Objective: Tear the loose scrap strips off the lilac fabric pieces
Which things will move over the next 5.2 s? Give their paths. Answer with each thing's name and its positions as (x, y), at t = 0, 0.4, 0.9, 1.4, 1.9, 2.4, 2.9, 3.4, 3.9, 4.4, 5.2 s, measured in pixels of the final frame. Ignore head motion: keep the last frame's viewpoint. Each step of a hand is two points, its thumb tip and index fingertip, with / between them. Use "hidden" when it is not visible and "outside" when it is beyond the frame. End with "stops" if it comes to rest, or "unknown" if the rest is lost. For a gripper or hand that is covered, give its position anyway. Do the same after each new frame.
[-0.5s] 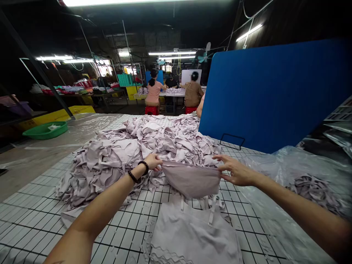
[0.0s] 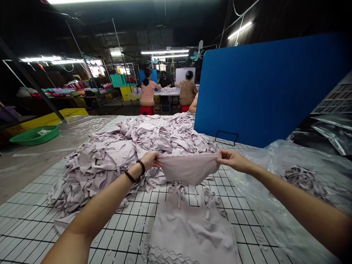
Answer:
lilac scalloped fabric piece: (189, 167) (205, 131) (206, 129) (199, 148) (196, 208) (194, 236) (197, 238) (193, 230) stops
left hand: (161, 155)/(160, 157) (175, 133)/(173, 130) (179, 117)/(173, 119) (175, 132)/(171, 135) (164, 196)/(164, 198) (153, 241)/(158, 240) (170, 242)/(174, 239) (205, 248)/(210, 239) (222, 234)/(220, 222) (223, 237)/(222, 225) (211, 208)/(211, 205)
right hand: (216, 160)/(219, 161) (239, 118)/(243, 115) (239, 120)/(243, 117) (231, 144)/(228, 138) (239, 219)/(234, 218) outside outside/(226, 256) (224, 203)/(223, 205) (213, 189)/(219, 192) (215, 171)/(212, 171) (215, 200)/(206, 193)

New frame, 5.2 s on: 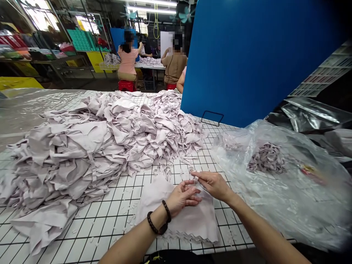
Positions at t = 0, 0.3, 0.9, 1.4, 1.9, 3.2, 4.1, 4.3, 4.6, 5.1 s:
left hand: (195, 187)/(195, 183) (197, 188)/(198, 193) (196, 200)/(190, 197) (193, 199)/(188, 198) (192, 198)/(188, 199) (192, 201)/(194, 196) (165, 185)/(165, 178) (164, 185)/(165, 178) (157, 180)/(165, 177) (162, 183)/(167, 185)
right hand: (198, 179)/(191, 174) (204, 181)/(194, 175) (199, 194)/(199, 196) (192, 192)/(192, 194) (190, 194)/(189, 196) (197, 169)/(195, 168) (163, 155)/(165, 157) (164, 146)/(163, 146) (158, 155)/(156, 155) (168, 175)/(160, 173)

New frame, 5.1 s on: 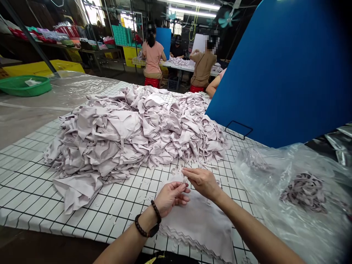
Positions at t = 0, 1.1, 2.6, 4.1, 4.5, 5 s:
lilac scalloped fabric piece: hidden hidden hidden (205, 140) (196, 132) (180, 167)
left hand: (185, 184)/(188, 187) (181, 196)/(179, 194) (179, 198)/(185, 188) (180, 145)/(181, 146) (162, 123)/(164, 118) (152, 173)/(156, 172)
right hand: (190, 178)/(182, 173) (184, 191)/(184, 193) (184, 167)/(185, 165) (240, 135)/(239, 137) (233, 137)/(234, 129) (215, 183)/(208, 182)

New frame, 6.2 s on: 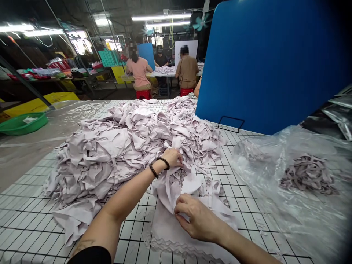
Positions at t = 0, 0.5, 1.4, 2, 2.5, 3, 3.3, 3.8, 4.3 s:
lilac scalloped fabric piece: (179, 187) (201, 150) (203, 128) (216, 111) (209, 135) (202, 151) (199, 205) (197, 228) (194, 224)
left hand: (184, 166)/(180, 162) (163, 120)/(158, 120) (163, 119)/(162, 114) (167, 88)/(164, 84) (164, 129)/(169, 127) (165, 141)/(170, 138) (157, 200)/(166, 198) (152, 239)/(165, 233) (222, 213)/(221, 208)
right hand: (180, 216)/(178, 219) (244, 155)/(245, 159) (254, 108)/(250, 106) (279, 95)/(283, 96) (254, 117)/(251, 113) (242, 143)/(240, 142) (248, 230)/(240, 224) outside (223, 187)/(222, 188)

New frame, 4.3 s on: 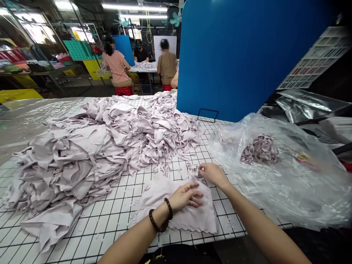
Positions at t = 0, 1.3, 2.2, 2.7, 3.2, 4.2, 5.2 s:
left hand: (198, 189)/(199, 186) (191, 184)/(195, 181) (190, 191)/(187, 188) (189, 193)/(186, 192) (189, 192)/(187, 194) (189, 193)/(187, 196) (168, 182)/(169, 179)
right hand: (201, 169)/(200, 170) (195, 159)/(195, 163) (190, 183)/(190, 182) (188, 188)/(189, 189) (188, 189)/(188, 190) (194, 193)/(192, 193) (153, 166)/(158, 165)

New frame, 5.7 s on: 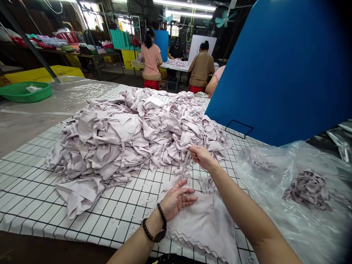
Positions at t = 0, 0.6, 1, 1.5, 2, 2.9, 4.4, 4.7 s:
lilac scalloped fabric piece: (201, 221) (200, 224) (202, 222) (202, 221) (202, 222) (202, 223) (196, 214) (196, 214)
left hand: (187, 187)/(186, 182) (182, 179)/(187, 180) (192, 189)/(190, 191) (183, 200)/(181, 193) (183, 196)/(179, 195) (181, 205)/(183, 199) (199, 143)/(197, 148) (198, 141)/(195, 139)
right hand: (189, 147)/(187, 150) (190, 176)/(182, 173) (194, 187)/(182, 176) (187, 190)/(189, 194) (185, 192)/(186, 197) (187, 170)/(181, 169) (236, 150)/(236, 149) (231, 146)/(228, 144)

